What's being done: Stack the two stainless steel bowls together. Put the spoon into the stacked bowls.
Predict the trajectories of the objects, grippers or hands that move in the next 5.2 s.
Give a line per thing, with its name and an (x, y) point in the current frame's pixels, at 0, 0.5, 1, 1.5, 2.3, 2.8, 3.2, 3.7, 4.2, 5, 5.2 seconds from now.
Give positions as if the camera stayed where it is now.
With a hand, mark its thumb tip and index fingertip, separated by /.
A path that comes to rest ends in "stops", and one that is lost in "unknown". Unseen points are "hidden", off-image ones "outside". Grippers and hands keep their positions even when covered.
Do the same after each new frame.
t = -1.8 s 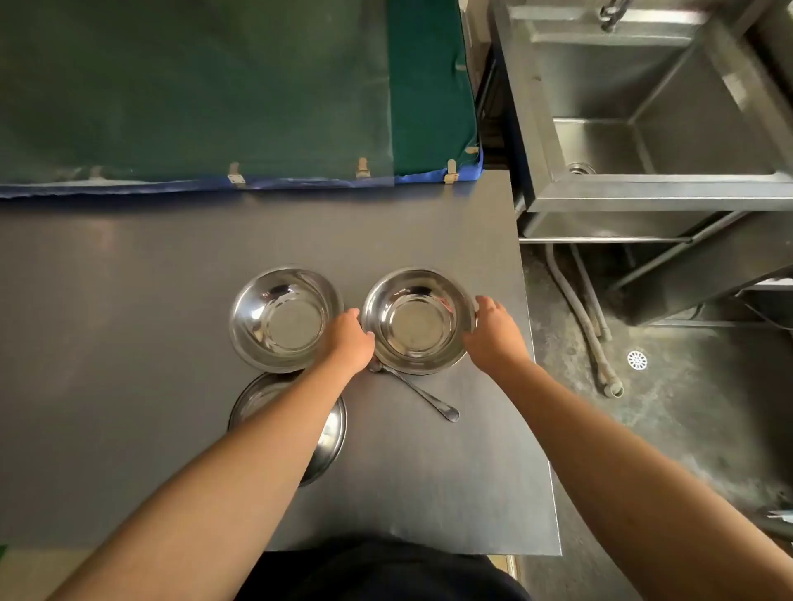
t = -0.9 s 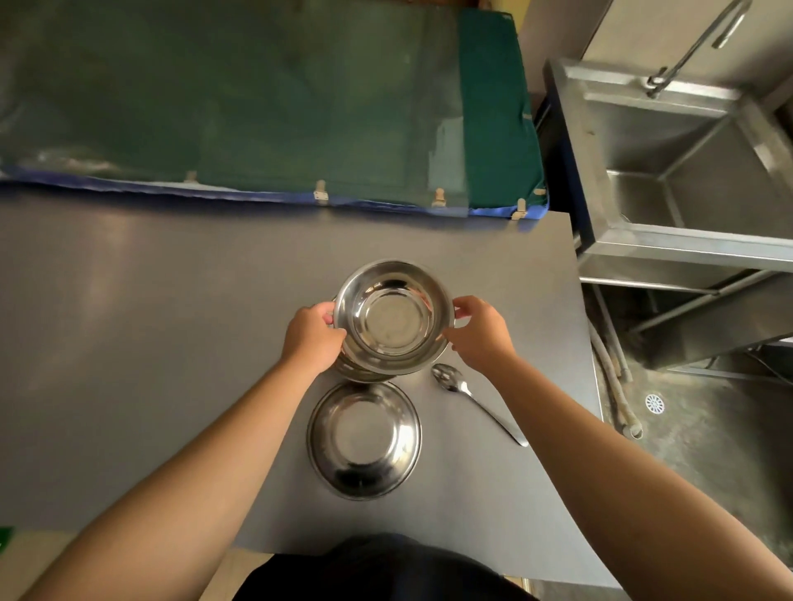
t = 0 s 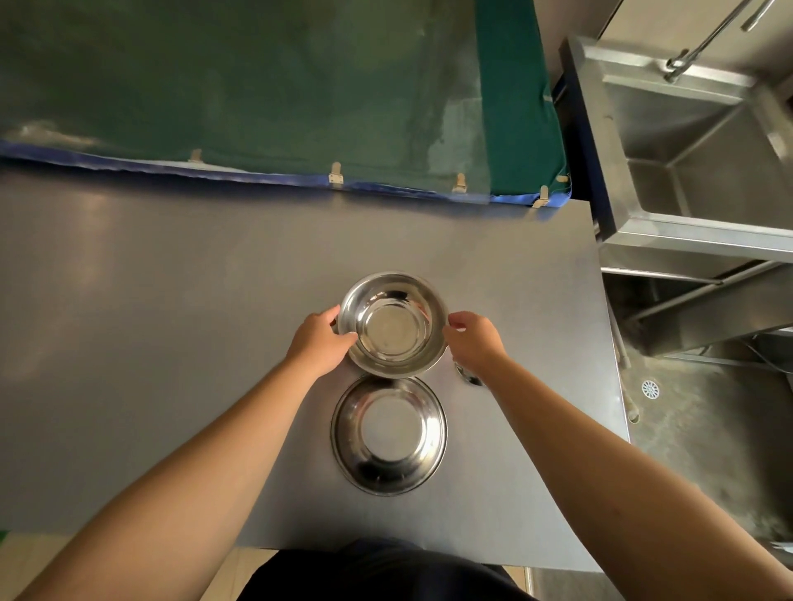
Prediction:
stainless steel bowl: (393, 325) (395, 365) (395, 365) (395, 365) (395, 365) (395, 365) hidden hidden hidden hidden hidden
stainless steel bowl: (389, 434) (389, 434) (390, 427) (380, 444) (291, 388) (353, 315) (394, 323) (396, 321) (395, 323) (395, 328) (396, 342)
metal spoon: (472, 379) (472, 379) (472, 379) (472, 379) (472, 379) (472, 379) (472, 379) (472, 379) (472, 379) (472, 379) (496, 385)
left hand: (356, 333)/(341, 304) (356, 377)/(331, 362) (362, 429)/(341, 425) (359, 427)/(348, 438) (220, 419)/(225, 408) (279, 321)/(281, 315) (332, 322)/(338, 316) (347, 326)/(351, 317) (351, 325)/(359, 320) (346, 347)/(343, 313) (348, 362)/(343, 328)
right hand: (449, 332)/(445, 326) (433, 388)/(448, 371) (412, 443)/(438, 423) (426, 449)/(430, 453) (359, 417)/(350, 400) (412, 359)/(408, 328) (441, 359)/(447, 336) (446, 340)/(450, 323) (442, 335)/(449, 315) (492, 379)/(499, 364) (499, 396)/(502, 382)

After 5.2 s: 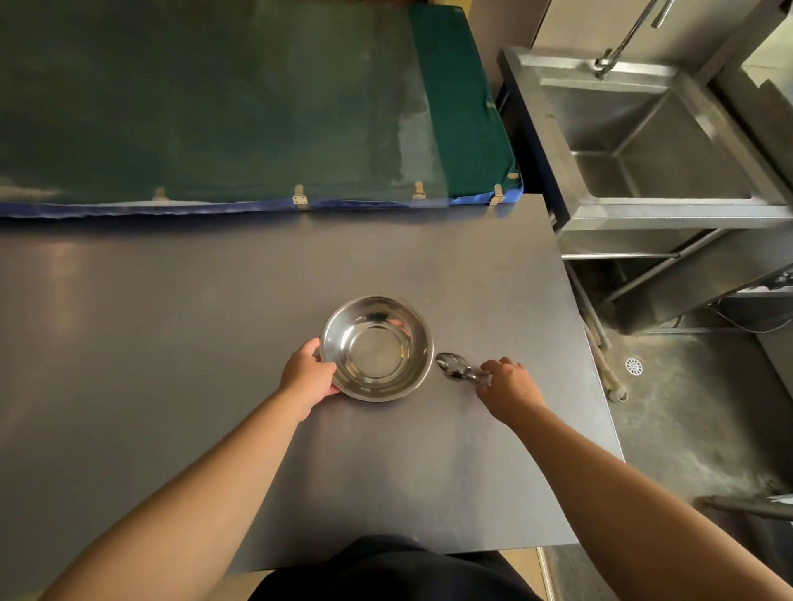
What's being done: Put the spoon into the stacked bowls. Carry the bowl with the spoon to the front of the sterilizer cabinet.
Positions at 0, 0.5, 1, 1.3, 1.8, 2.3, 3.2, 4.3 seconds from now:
stainless steel bowl: (377, 348) (396, 379) (396, 379) (393, 376) (396, 369) (394, 370) (401, 365) outside
metal spoon: (478, 377) (486, 387) (469, 379) (429, 387) (411, 394) (409, 387) (413, 386) outside
left hand: (330, 372)/(322, 340) (344, 398)/(349, 366) (346, 395)/(346, 364) (343, 379)/(346, 355) (348, 364)/(337, 338) (348, 359)/(337, 337) (345, 360)/(355, 339) outside
right hand: (480, 385)/(482, 372) (502, 396)/(499, 397) (470, 376)/(468, 384) (430, 385)/(428, 395) (404, 385)/(406, 394) (431, 361)/(427, 352) (458, 385)/(457, 362) outside

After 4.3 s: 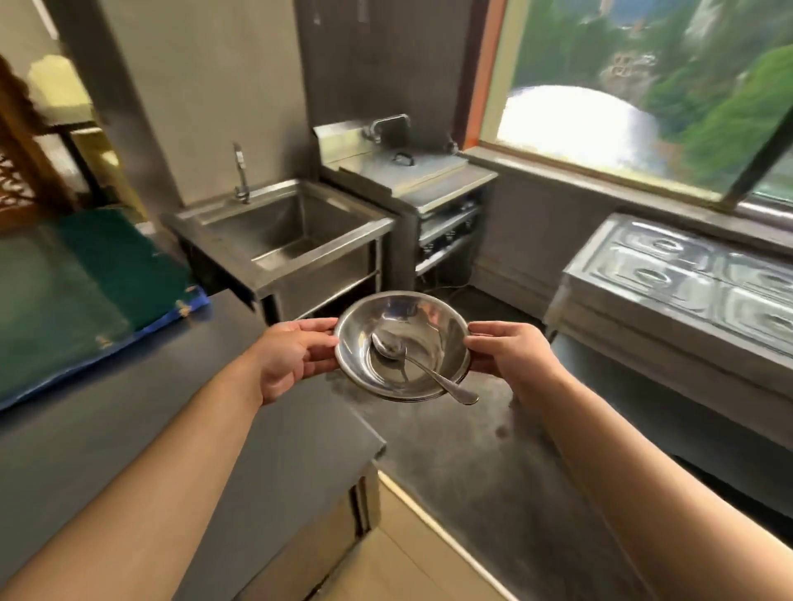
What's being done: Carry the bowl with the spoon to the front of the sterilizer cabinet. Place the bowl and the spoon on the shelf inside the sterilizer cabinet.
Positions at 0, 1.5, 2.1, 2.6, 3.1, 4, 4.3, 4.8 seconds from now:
stainless steel bowl: (403, 346) outside outside hidden hidden hidden hidden hidden
metal spoon: (421, 366) outside outside hidden hidden hidden hidden hidden
left hand: (338, 344)/(344, 327) outside outside outside unknown
right hand: (466, 345)/(462, 332) outside outside unknown

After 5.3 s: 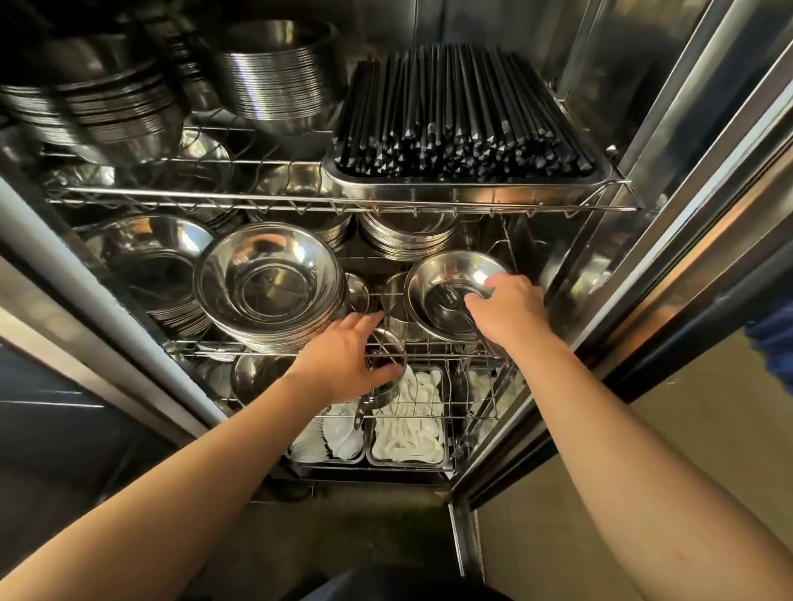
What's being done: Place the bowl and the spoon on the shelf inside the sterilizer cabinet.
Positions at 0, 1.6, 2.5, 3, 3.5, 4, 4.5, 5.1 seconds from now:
stainless steel bowl: (455, 294) (455, 294) (455, 294) (455, 294) (455, 294) (459, 296) (450, 299) (416, 306)
metal spoon: (468, 317) (394, 404) (383, 398) hidden hidden hidden hidden hidden
left hand: (404, 366)/(381, 307) (339, 407)/(343, 342) (331, 406)/(342, 341) (341, 402)/(345, 341) (394, 365)/(378, 329) (456, 351)/(431, 284) (443, 349)/(417, 286) (406, 360)/(379, 294)
right hand: (475, 292)/(488, 288) (422, 419)/(411, 420) (393, 392)/(393, 390) (397, 396)/(397, 384) (431, 361)/(434, 353) (463, 351)/(500, 284) (450, 357)/(488, 304) (410, 364)/(452, 311)

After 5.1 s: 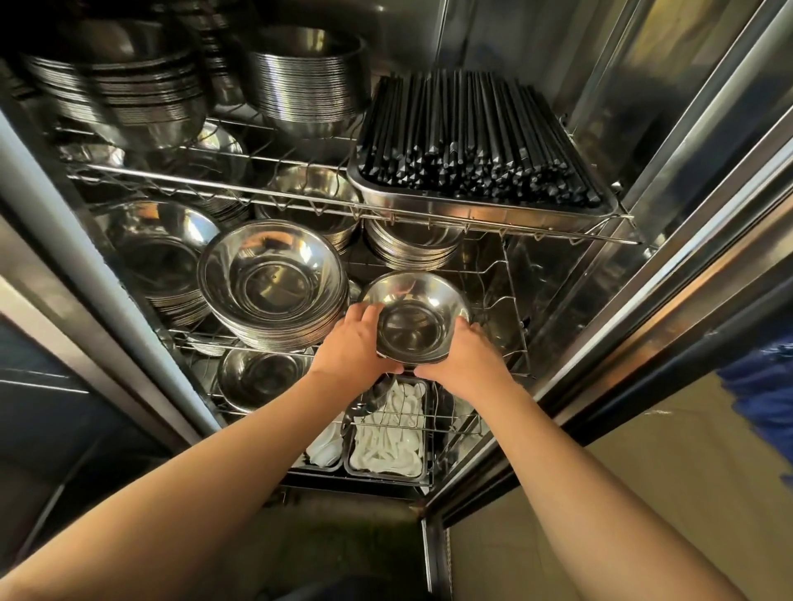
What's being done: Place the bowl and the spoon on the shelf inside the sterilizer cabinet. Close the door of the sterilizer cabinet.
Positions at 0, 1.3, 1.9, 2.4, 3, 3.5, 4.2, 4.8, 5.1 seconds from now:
glass cabinet door with steel frame and handle: (694, 434) (694, 434) (694, 434) (694, 434) (694, 434) (751, 595) (487, 600) (430, 417) (439, 334)
left hand: (400, 369)/(379, 302) (397, 365)/(377, 312) (366, 381)/(357, 343) (407, 501)/(398, 470) unknown
right hand: (404, 374)/(448, 325) (401, 372)/(451, 301) (419, 368)/(441, 332) (488, 521)/(500, 525) unknown

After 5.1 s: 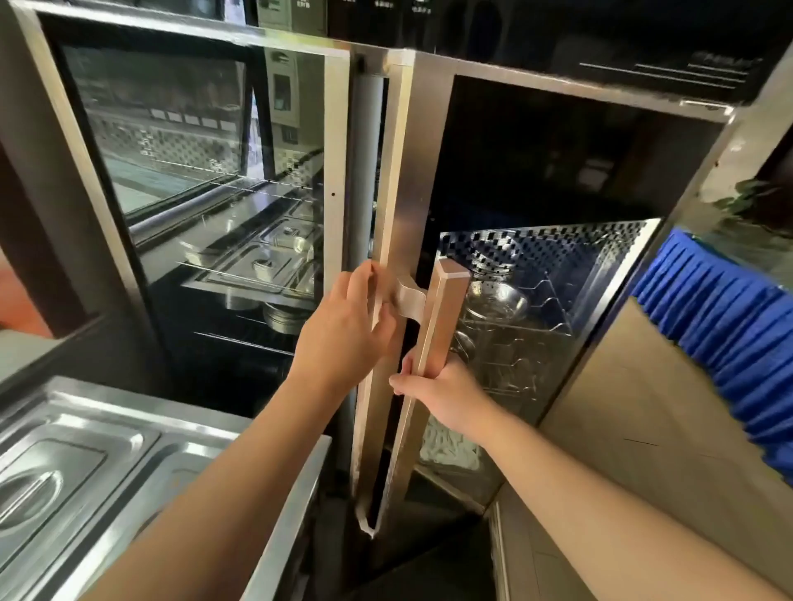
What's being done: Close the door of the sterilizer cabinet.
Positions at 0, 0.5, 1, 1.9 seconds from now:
glass cabinet door with steel frame and handle: (520, 297) (514, 290) stops
left hand: (390, 305)/(374, 268) (332, 239)/(318, 208) (339, 241)/(322, 202) (344, 242)/(323, 204)
right hand: (392, 379)/(407, 388) (348, 295)/(359, 305) (349, 266)/(352, 269) (349, 251)/(351, 258)

